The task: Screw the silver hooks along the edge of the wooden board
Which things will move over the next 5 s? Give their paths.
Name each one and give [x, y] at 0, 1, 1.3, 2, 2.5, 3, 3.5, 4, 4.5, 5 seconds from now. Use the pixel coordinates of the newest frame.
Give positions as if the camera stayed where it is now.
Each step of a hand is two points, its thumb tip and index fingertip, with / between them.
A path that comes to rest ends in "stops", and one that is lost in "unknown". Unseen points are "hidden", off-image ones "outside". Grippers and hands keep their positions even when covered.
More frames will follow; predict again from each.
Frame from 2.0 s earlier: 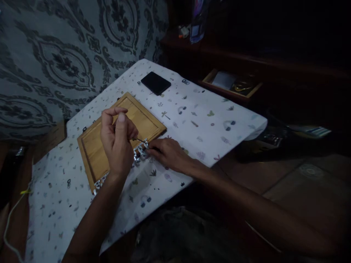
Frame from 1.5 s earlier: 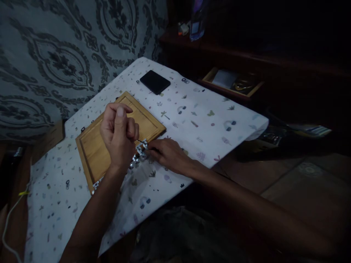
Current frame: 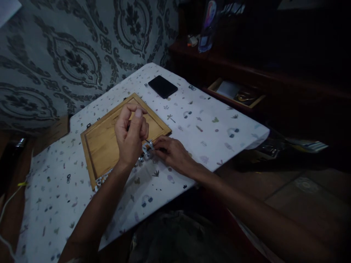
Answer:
left hand: [147, 106]/[144, 116] [133, 104]/[132, 114] [136, 105]/[136, 114] [136, 102]/[137, 111] [142, 104]/[138, 110] [142, 111]/[138, 114] [147, 113]/[142, 115] [143, 102]/[139, 110] [145, 101]/[145, 116] [146, 103]/[141, 117]

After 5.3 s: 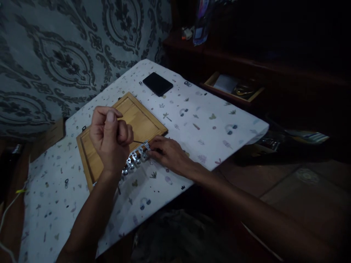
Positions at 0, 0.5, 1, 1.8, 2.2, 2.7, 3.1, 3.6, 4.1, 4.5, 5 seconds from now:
small screwdriver: [133, 141] [135, 140] [133, 136] [140, 137] [138, 139] [141, 140] [135, 136] [145, 136] [133, 133] [134, 137] [137, 137]
left hand: [116, 107]/[118, 121] [124, 108]/[124, 119] [129, 102]/[126, 109] [148, 108]/[146, 119] [135, 111]/[135, 120] [142, 115]/[143, 120] [126, 98]/[132, 111] [136, 101]/[143, 119] [117, 96]/[124, 114] [117, 104]/[124, 120] [124, 104]/[128, 118]

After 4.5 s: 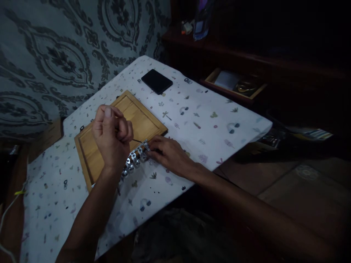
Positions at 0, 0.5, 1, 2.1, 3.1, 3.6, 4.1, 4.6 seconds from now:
small screwdriver: [132, 139] [135, 139] [142, 141] [135, 137] [136, 142] [139, 143] [141, 141] [143, 142]
left hand: [113, 104]/[121, 120] [120, 104]/[125, 119] [140, 117]/[140, 125] [120, 99]/[126, 115] [120, 110]/[123, 122] [130, 115]/[129, 124] [135, 108]/[136, 117] [134, 107]/[135, 122]

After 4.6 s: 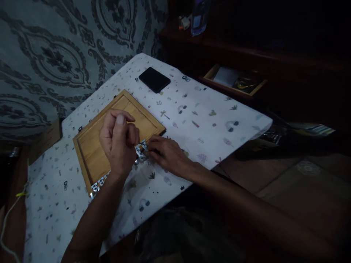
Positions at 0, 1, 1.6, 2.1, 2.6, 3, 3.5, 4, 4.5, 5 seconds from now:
small screwdriver: [138, 143] [125, 143] [130, 142] [128, 140] [132, 140] [134, 139] [114, 140] [120, 145] [126, 141] [130, 141]
left hand: [127, 109]/[130, 123] [103, 111]/[106, 123] [113, 110]/[115, 122] [126, 115]/[123, 116] [115, 104]/[121, 118] [124, 105]/[124, 119] [82, 106]/[90, 117] [100, 118]/[102, 124] [111, 113]/[112, 121] [122, 115]/[120, 119]

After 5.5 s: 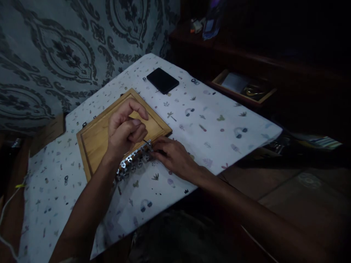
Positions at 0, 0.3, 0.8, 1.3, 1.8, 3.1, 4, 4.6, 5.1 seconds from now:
small screwdriver: [143, 140] [141, 140] [139, 139] [139, 140] [139, 141] [144, 141] [135, 141] [139, 141] [142, 140]
left hand: [144, 120]/[144, 120] [141, 117]/[138, 120] [134, 112]/[128, 120] [133, 109]/[127, 119] [129, 113]/[124, 124] [137, 109]/[138, 120] [121, 114]/[116, 119] [132, 119]/[126, 120] [138, 115]/[134, 116]

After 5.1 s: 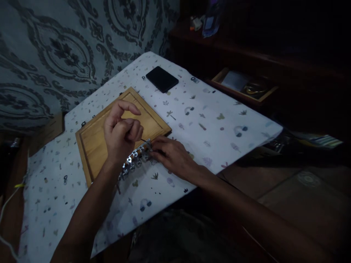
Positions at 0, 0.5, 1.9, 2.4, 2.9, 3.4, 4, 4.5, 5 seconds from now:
small screwdriver: [140, 139] [135, 140] [137, 145] [140, 139] [138, 135] [142, 138] [139, 137] [135, 137] [141, 141]
left hand: [137, 114]/[132, 115] [129, 118]/[127, 122] [136, 123]/[134, 124] [142, 110]/[142, 112] [132, 96]/[134, 111] [144, 112]/[143, 113] [135, 99]/[137, 110] [130, 104]/[129, 114] [134, 113]/[134, 119]

